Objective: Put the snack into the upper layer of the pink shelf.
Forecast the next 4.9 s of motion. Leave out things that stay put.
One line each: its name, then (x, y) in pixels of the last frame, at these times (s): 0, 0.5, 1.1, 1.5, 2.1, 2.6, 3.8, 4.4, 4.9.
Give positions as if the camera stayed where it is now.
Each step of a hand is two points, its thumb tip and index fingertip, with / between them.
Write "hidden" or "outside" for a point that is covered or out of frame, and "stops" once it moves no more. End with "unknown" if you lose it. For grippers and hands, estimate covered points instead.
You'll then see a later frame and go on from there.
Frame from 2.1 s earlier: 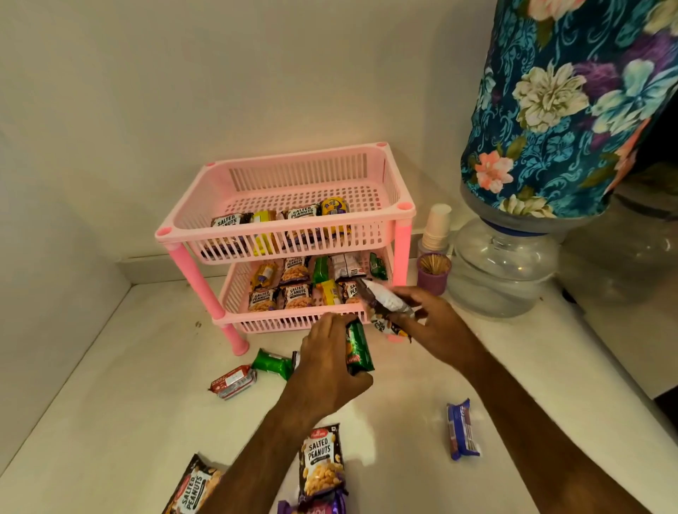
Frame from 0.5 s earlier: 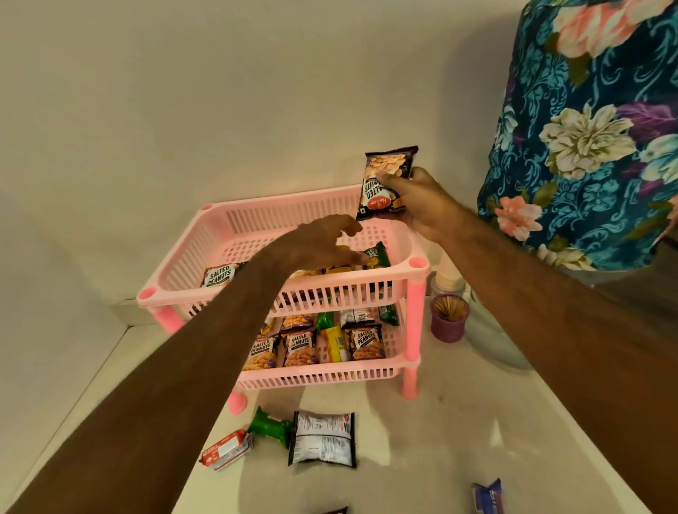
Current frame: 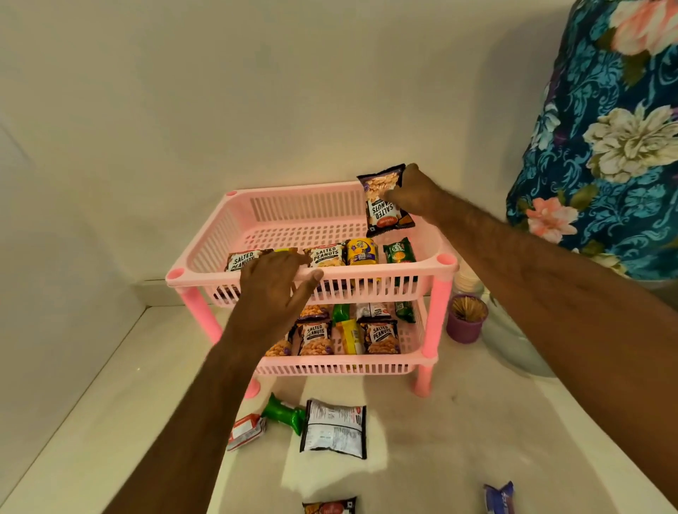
salted peanuts packet: (386, 200) (375, 227) stops
white-backed snack packet: (335, 428) (335, 428) (335, 428) (335, 428) (325, 434) (351, 442) (305, 245) (321, 194) (329, 220)
salted peanuts packet: (329, 508) (329, 508) (329, 508) (329, 508) (329, 508) outside (266, 255) (287, 203) (303, 224)
left hand: (317, 270)/(313, 258) (313, 297)/(291, 251) (295, 330)/(277, 280) (275, 438)/(270, 398) outside/(320, 487) outside/(321, 494) (257, 269)/(234, 214) (287, 211)/(277, 179) (304, 231)/(298, 213)
right hand: (382, 195)/(387, 186) (379, 215)/(375, 184) (365, 210)/(362, 203) (334, 356)/(332, 346) (332, 447)/(323, 416) (354, 456)/(355, 420) (291, 245)/(325, 219) (312, 195)/(339, 174) (318, 222)/(335, 191)

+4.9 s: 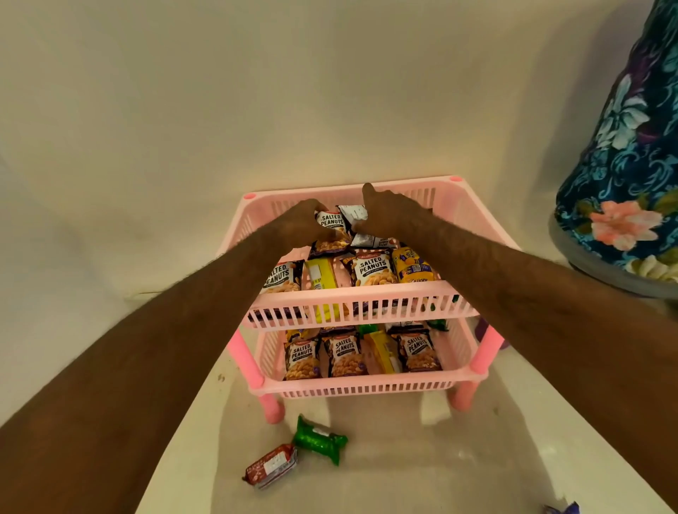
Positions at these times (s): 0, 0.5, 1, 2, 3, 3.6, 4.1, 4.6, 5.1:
salted peanuts packet with purple edge: outside outside outside outside outside (225, 335) (274, 213) (284, 230) (292, 234)
red and white snack packet: (270, 465) (270, 465) (270, 465) (267, 473) (266, 445) (343, 328) (419, 217) (366, 237) (357, 252)
left hand: (340, 238)/(329, 217) (324, 230)/(324, 215) (319, 234)/(321, 213) outside outside (231, 364)/(200, 298) (285, 214)/(253, 195) (288, 227)/(267, 206) (289, 247)/(287, 224)
right hand: (353, 228)/(368, 192) (367, 222)/(368, 212) (355, 224)/(359, 211) (270, 476)/(254, 443) (268, 452)/(263, 415) (350, 343)/(361, 292) (432, 216)/(450, 183) (372, 229)/(371, 205) (335, 271)/(343, 247)

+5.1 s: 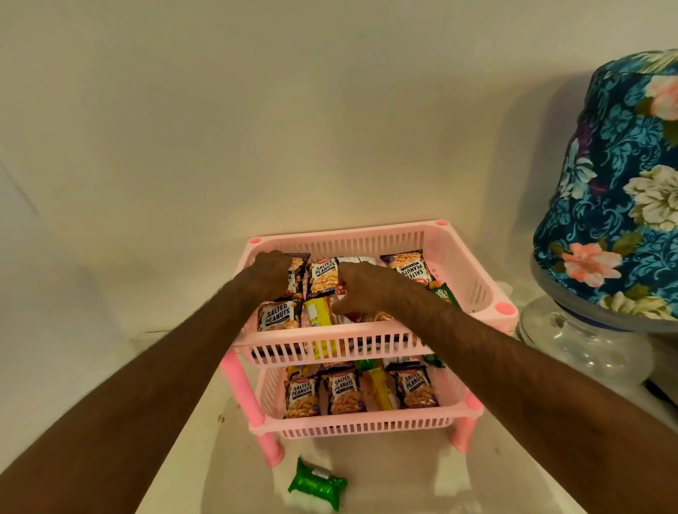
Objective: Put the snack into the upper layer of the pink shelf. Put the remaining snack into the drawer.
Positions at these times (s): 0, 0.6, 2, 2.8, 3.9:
salted peanuts packet with purple edge: (293, 274) (287, 280) (283, 284) stops
red and white snack packet: (352, 292) (342, 308) (342, 308) hidden hidden
left hand: (290, 287)/(289, 265) (279, 277)/(288, 264) outside outside outside
right hand: (332, 309)/(340, 286) (352, 277)/(355, 277) outside outside outside

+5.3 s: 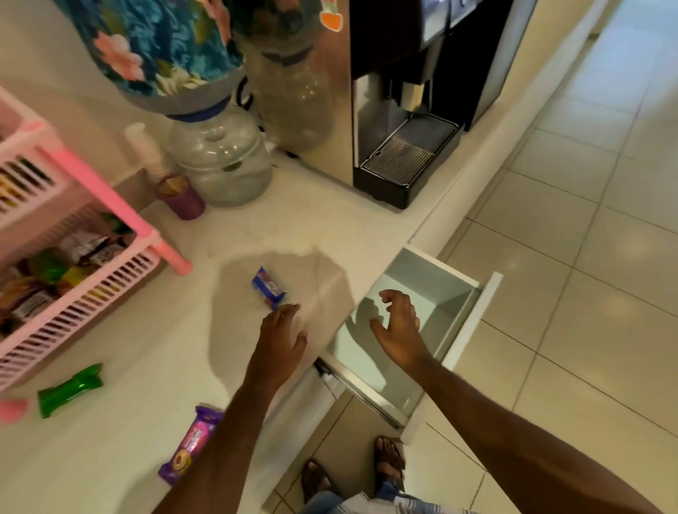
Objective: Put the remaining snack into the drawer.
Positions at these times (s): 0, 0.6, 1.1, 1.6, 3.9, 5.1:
purple biscuit packet: (192, 444) (192, 444) (204, 433) (227, 400) (388, 334) (389, 336)
blue snack packet: (268, 288) (264, 288) (260, 282) (290, 296) (397, 323) (398, 325)
left hand: (304, 333)/(297, 306) (211, 390)/(196, 364) (214, 452)/(195, 422) (236, 406)/(220, 384) (393, 334)/(370, 334) (225, 333)/(206, 313)
right hand: (372, 322)/(379, 298) (261, 309)/(255, 282) (260, 298)/(253, 288) (280, 314)/(282, 290) (403, 323)/(404, 306) (236, 324)/(239, 304)

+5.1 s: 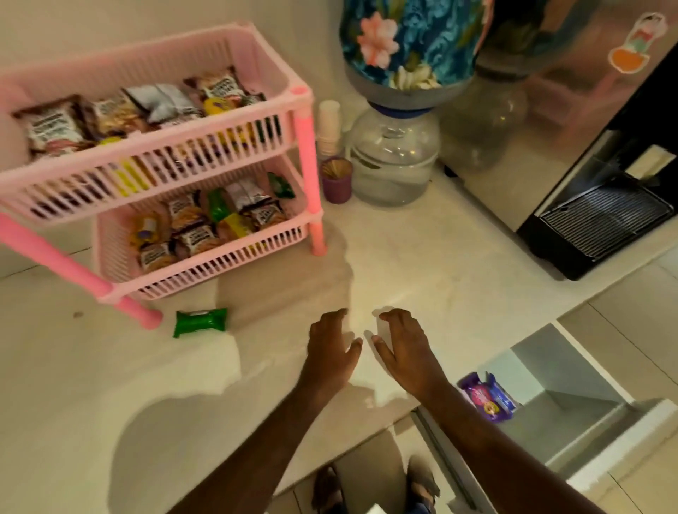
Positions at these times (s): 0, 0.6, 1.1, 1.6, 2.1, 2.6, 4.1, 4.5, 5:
bright green snack packet: (200, 321) (202, 321) (226, 320) (338, 334) (488, 348) (597, 374) (585, 353) outside outside
white drawer: (546, 408) (546, 408) (546, 408) (546, 408) (546, 408) (546, 408) (546, 408) (546, 408) (532, 420)
left hand: (354, 337)/(341, 309) (200, 343)/(195, 312) (235, 329)/(225, 319) (348, 327)/(341, 327) (433, 327)/(423, 311) (477, 329)/(455, 299) stops
right hand: (370, 334)/(376, 314) (296, 344)/(306, 317) (295, 351)/(298, 326) (343, 343)/(344, 324) (459, 360)/(467, 341) (543, 386)/(548, 377) (527, 386)/(533, 367) (580, 415)/(594, 403) (620, 456)/(622, 459)

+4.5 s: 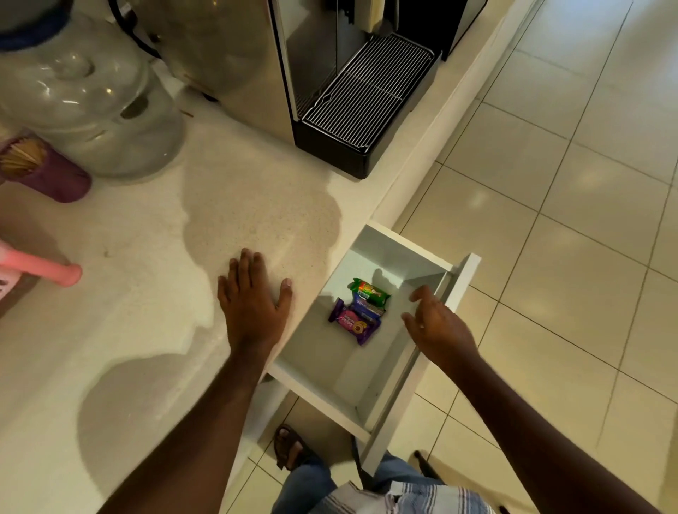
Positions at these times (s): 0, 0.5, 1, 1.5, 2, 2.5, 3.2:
white drawer: (369, 337) (369, 337) (363, 333) (353, 322) (338, 309) (319, 307) (314, 311)
right hand: (401, 315)/(411, 296) (440, 333)/(446, 331) (429, 326)/(431, 327) (400, 308)/(404, 311) (368, 289)/(366, 297) (345, 261)/(347, 280) (339, 248)/(341, 269)

